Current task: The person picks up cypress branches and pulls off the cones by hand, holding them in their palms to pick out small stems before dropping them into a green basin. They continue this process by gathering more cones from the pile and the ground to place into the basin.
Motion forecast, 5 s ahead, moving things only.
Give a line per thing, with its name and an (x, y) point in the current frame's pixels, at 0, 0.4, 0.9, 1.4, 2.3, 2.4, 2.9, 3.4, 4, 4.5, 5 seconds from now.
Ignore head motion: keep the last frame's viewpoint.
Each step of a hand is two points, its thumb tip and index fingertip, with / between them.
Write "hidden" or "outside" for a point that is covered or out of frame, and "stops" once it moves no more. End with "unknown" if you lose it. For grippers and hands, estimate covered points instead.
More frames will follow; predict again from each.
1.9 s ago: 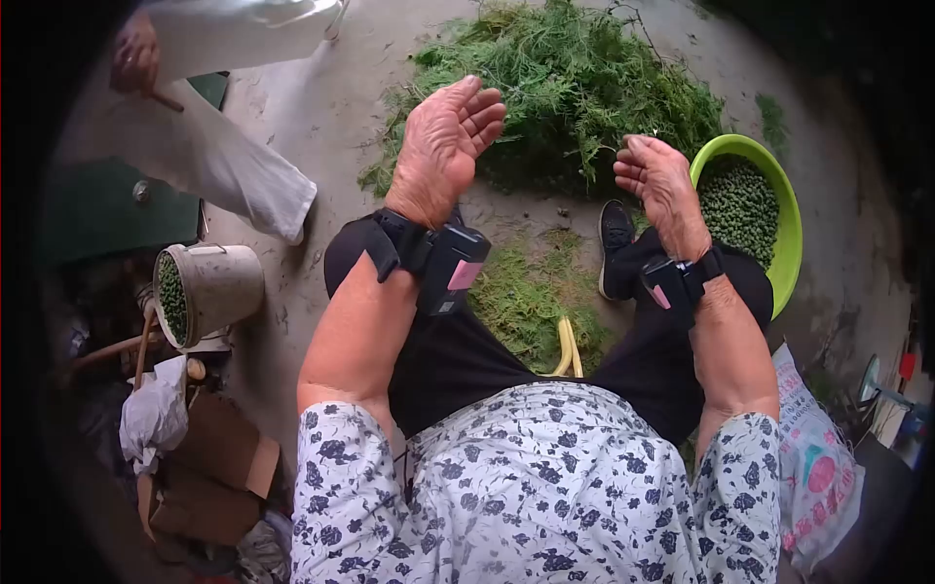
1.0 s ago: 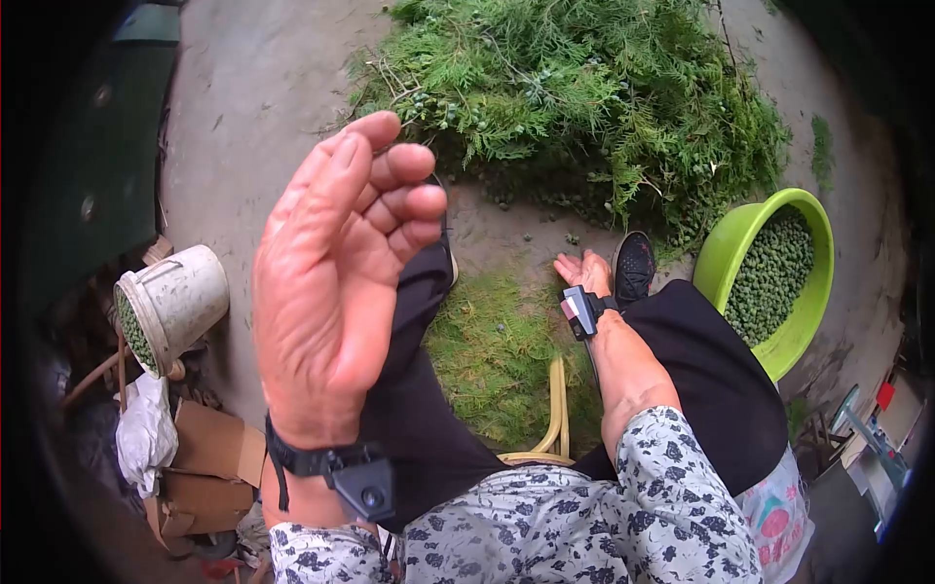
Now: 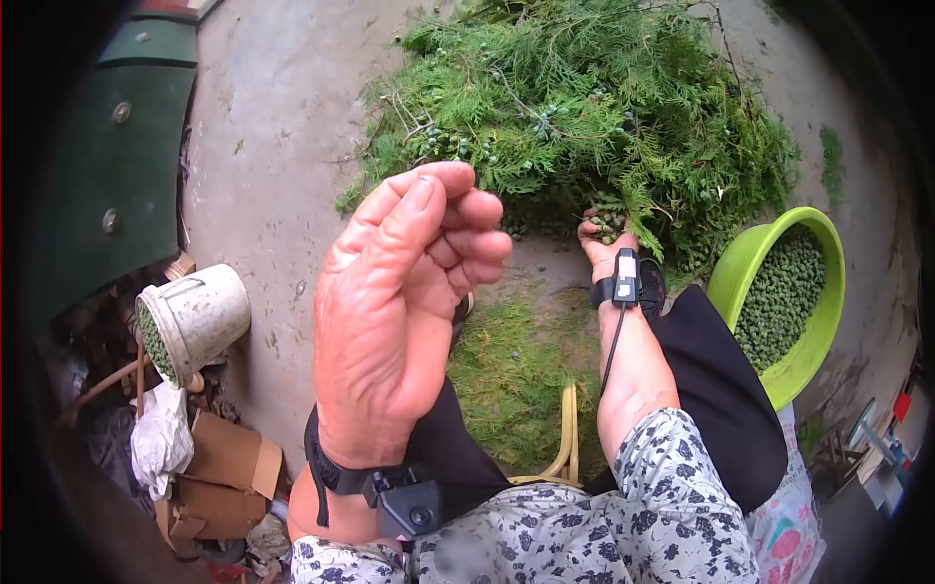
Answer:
handful of green cypress cones: (606, 219) (627, 203) (556, 299) (691, 354) (788, 302) (782, 307) (755, 318) (715, 304) (639, 218) (667, 248) (674, 249)
left hand: (415, 181)/(459, 171) (425, 163)/(461, 152) (415, 168)/(507, 123) (606, 178)/(691, 163) (783, 214)/(821, 217) (778, 221)/(818, 224) (739, 228)/(794, 235) (677, 209)/(756, 212) (549, 118)/(644, 92) (578, 138)/(677, 123) (591, 137)/(691, 121)
right hand: (626, 207)/(610, 200) (664, 165)/(638, 175) (739, 215)/(622, 190) (918, 370)/(843, 369) unknown

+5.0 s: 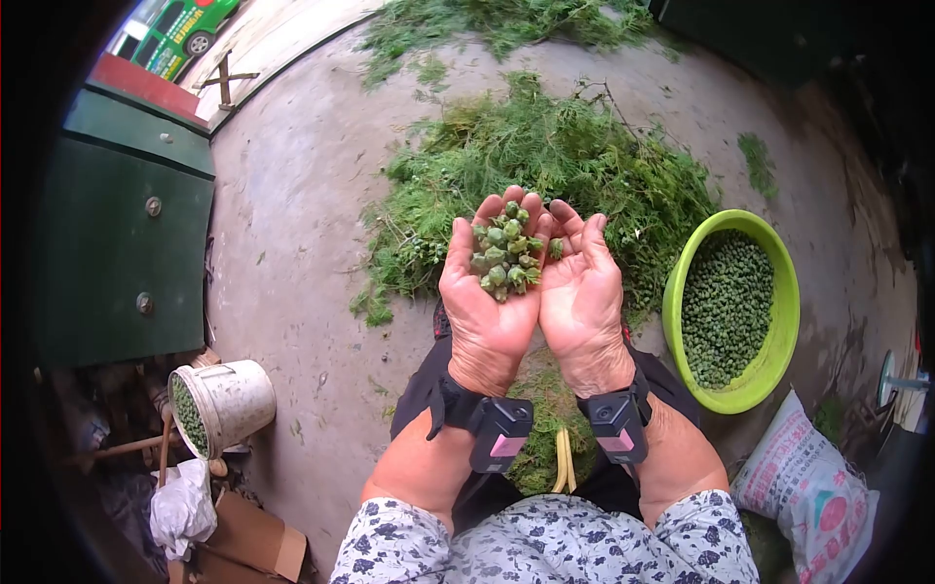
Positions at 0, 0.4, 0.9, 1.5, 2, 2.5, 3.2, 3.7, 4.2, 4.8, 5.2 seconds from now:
handful of green cypress cones: (505, 253) (521, 256) (500, 253) (499, 256) (517, 256) (534, 263) (577, 266) (558, 263) (528, 266) (545, 261) (555, 264)
left hand: (459, 221)/(492, 200) (465, 219)/(501, 205) (458, 219)/(489, 206) (463, 219)/(489, 211) (479, 218)/(507, 216) (505, 220)/(532, 219) (549, 224)/(580, 218) (519, 218)/(557, 208) (483, 218)/(524, 210) (512, 212)/(547, 207) (533, 217)/(559, 204)
right hand: (605, 217)/(558, 205) (602, 220)/(559, 211) (598, 221)/(560, 218) (640, 214)/(600, 206) (659, 213)/(616, 205) (755, 234)/(735, 215) (816, 263)/(786, 246) (644, 233)/(608, 219) (612, 229)/(575, 222) (665, 224)/(636, 223) (799, 274)/(776, 249)

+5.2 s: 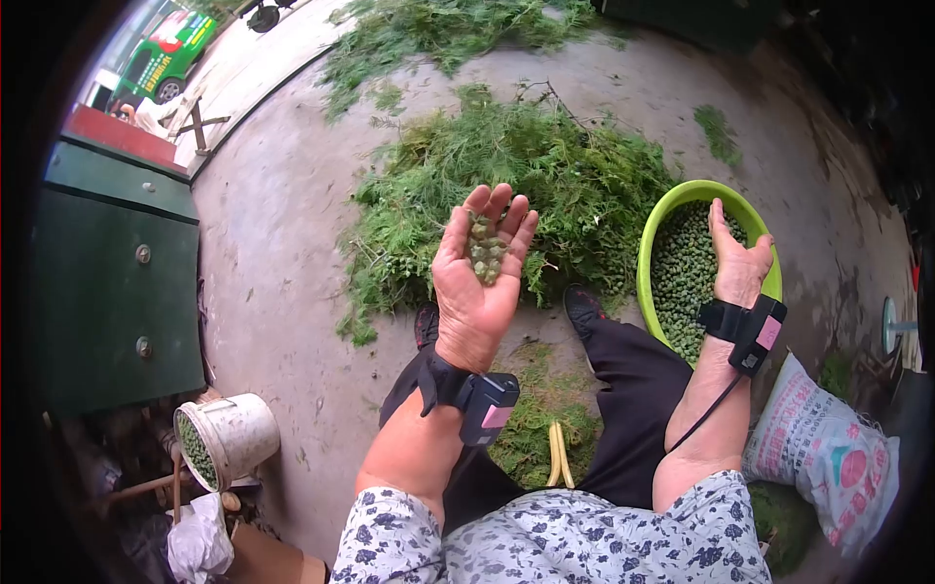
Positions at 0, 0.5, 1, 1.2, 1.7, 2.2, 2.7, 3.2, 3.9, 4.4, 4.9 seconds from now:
handful of green cypress cones: (485, 250) (494, 249) (480, 252) (494, 253) (504, 255) (515, 259) (518, 256) (487, 242) (479, 237) (492, 236) (493, 247)
left hand: (458, 210)/(480, 195) (456, 211)/(495, 192) (427, 213)/(470, 191) (424, 215)/(466, 193) (435, 221)/(467, 203) (472, 220)/(483, 200) (487, 220)/(489, 194) (455, 209)/(475, 197) (425, 206)/(472, 185) (420, 205)/(488, 174) (428, 209)/(501, 187)
right hand: (760, 227)/(732, 207) (579, 192)/(561, 190) (539, 216)/(511, 217) (537, 213)/(506, 215) (548, 220)/(520, 227) (551, 212)/(521, 222) (551, 211)/(524, 222) (559, 211)/(530, 223) (742, 204)/(725, 190) (505, 235)/(500, 209) (499, 250)/(491, 230)

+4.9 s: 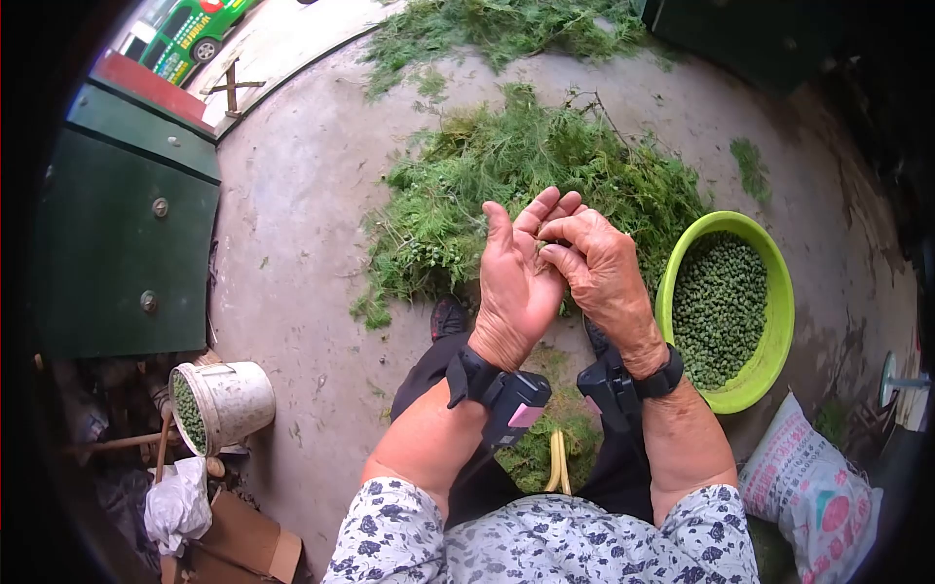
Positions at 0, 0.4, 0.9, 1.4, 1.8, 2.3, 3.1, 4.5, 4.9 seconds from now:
handful of green cypress cones: (544, 251) (567, 234) hidden hidden hidden hidden hidden hidden hidden
handful of green cypress cones: hidden hidden hidden hidden hidden hidden (532, 282) (473, 257) (470, 261)
left hand: (484, 202)/(557, 192) (494, 203)/(567, 200) (585, 259)/(635, 280) (513, 265)/(528, 257) (419, 252)/(437, 245) (363, 263)/(388, 254) (393, 257)/(417, 251) (428, 226)/(454, 212) (442, 222)/(465, 211)
right hand: (550, 255)/(545, 234) (577, 236)/(574, 227) (774, 238)/(782, 234) (687, 218)/(684, 213) (529, 259)/(525, 265) (535, 307)/(533, 315) (548, 268)/(536, 265) (486, 215)/(477, 211) (507, 207)/(479, 213)

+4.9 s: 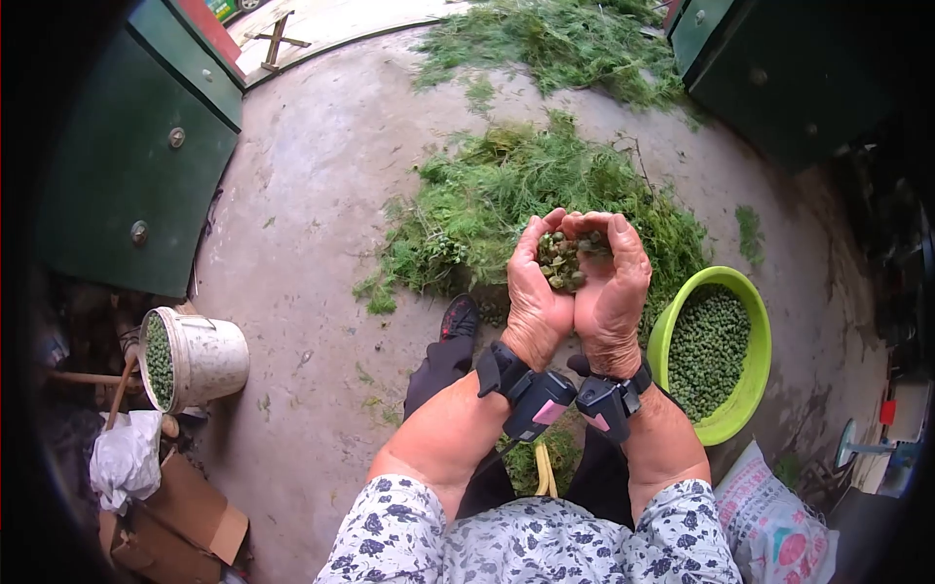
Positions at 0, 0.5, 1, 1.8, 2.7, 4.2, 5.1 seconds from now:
handful of green cypress cones: (564, 258) (582, 256) (571, 260) (570, 243) (569, 249) (589, 264) (600, 278)
small cypress sprig: hidden hidden hidden (600, 236) (631, 232) (630, 253) (630, 251)
left hand: (536, 219)/(559, 214) (556, 220)/(584, 214) (562, 213)/(588, 209) (540, 205)/(570, 198) (544, 214)/(573, 203) (578, 226)/(591, 233) (612, 240)/(616, 243)
right hand: (621, 220)/(592, 219) (619, 223)/(596, 223) (586, 242)/(583, 224) (619, 226)/(621, 213) (654, 223)/(657, 215) (620, 255)/(620, 234) (649, 252)/(650, 189)

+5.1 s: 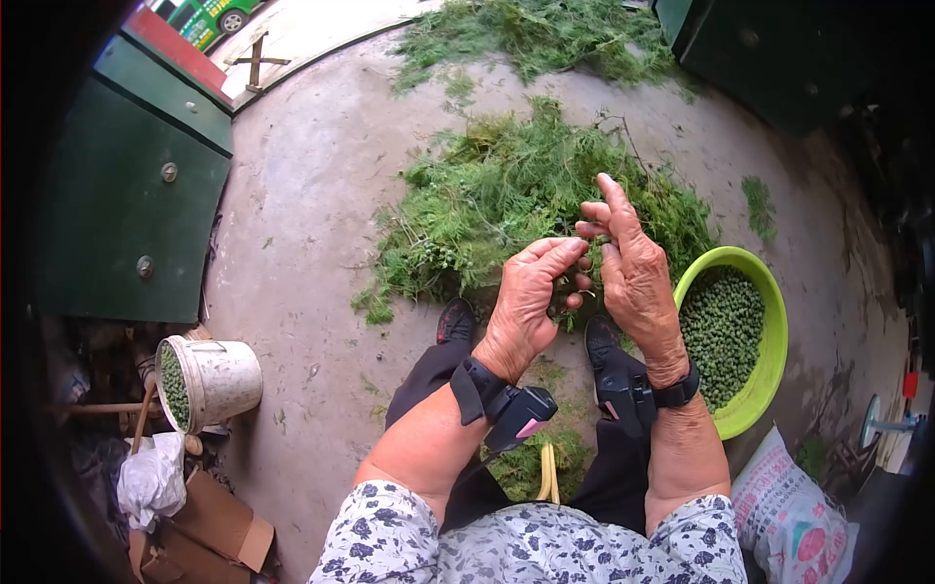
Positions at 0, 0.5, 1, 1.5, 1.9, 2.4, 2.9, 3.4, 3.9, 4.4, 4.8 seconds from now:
small cypress sprig: (593, 251) (590, 263) (577, 265) (583, 265) (582, 261) (572, 259) (564, 257) (573, 256) (602, 252) hidden hidden
left hand: (572, 241)/(580, 243) (580, 250)/(583, 255) (557, 233)/(556, 236) (576, 244)/(575, 249) (567, 238)/(565, 242) (557, 234)/(559, 239) (553, 233)/(554, 239) (554, 235)/(552, 244) (548, 228)/(570, 245) (526, 220)/(575, 235) (535, 223)/(584, 244)
right hand: (616, 250)/(607, 177) (605, 256)/(599, 182) (616, 223)/(604, 216) (590, 239)/(589, 237) (617, 223)/(606, 222) (589, 238)/(583, 237) (570, 247)/(569, 239) (623, 225)/(610, 218) (621, 246)/(613, 247) (573, 293)/(569, 271) (600, 254)/(594, 252)

